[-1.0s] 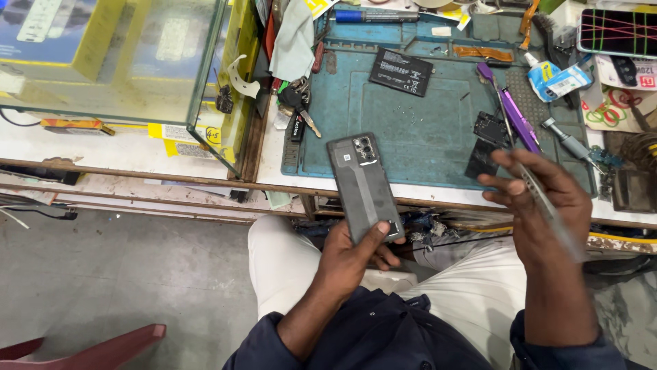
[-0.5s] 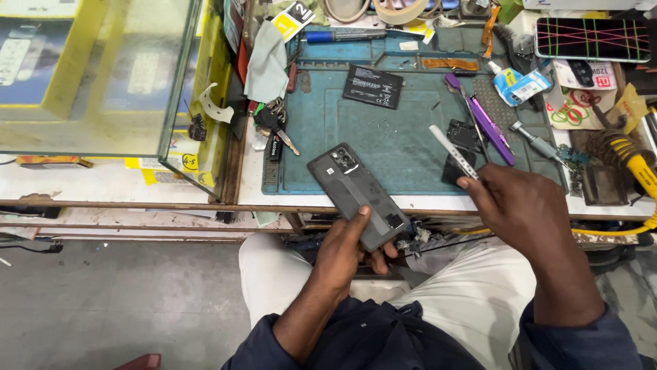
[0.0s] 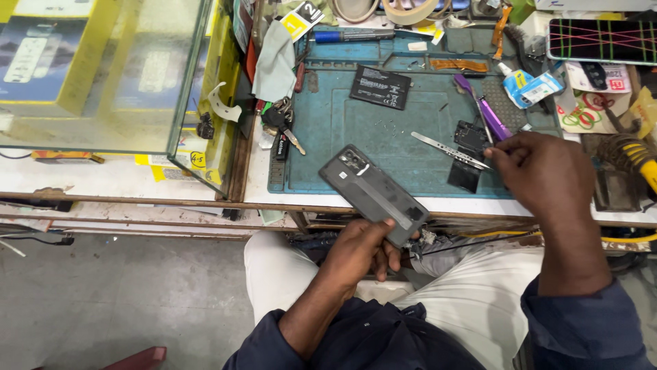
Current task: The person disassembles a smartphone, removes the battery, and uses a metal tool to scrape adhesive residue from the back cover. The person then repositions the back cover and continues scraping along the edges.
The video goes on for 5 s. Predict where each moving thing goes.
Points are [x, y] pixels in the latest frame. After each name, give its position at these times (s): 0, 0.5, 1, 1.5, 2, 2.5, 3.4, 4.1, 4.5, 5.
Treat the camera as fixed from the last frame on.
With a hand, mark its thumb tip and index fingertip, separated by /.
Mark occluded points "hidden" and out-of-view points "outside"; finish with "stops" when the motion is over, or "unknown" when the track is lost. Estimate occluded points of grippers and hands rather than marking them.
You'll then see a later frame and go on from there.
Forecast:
dark grey phone back cover: [373, 194] [378, 188] [376, 184] [383, 183] stops
thin double-ended metal spatula: [486, 125] [548, 178] [506, 193] [491, 196] [486, 190] [490, 181] [486, 185] [483, 186] stops
left hand: [386, 215]/[405, 237] [401, 206]/[426, 230] [418, 252]/[401, 238] [399, 217]/[400, 178] [415, 219]/[400, 175] stops
right hand: [489, 154]/[503, 152] [510, 156]/[522, 159] [466, 176]/[463, 162] [446, 188]/[443, 175] [443, 190]/[440, 179] [444, 189]/[439, 177] stops

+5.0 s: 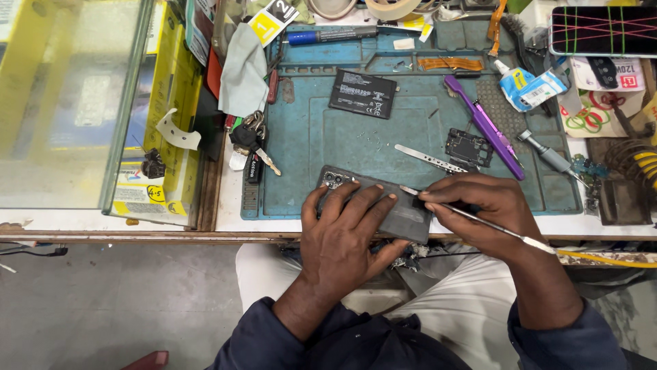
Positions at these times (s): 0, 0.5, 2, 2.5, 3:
thin double-ended metal spatula: [477, 219] [475, 221] [480, 213] [483, 186] [485, 158]
left hand: [407, 245]/[389, 198] [407, 244]/[389, 197] [406, 244]/[389, 196] [405, 259]/[388, 209] [411, 246]/[422, 249]
right hand: [435, 211]/[427, 198] [432, 212]/[427, 198] [431, 204]/[428, 190] [486, 160]/[511, 174] [456, 187]/[469, 164]

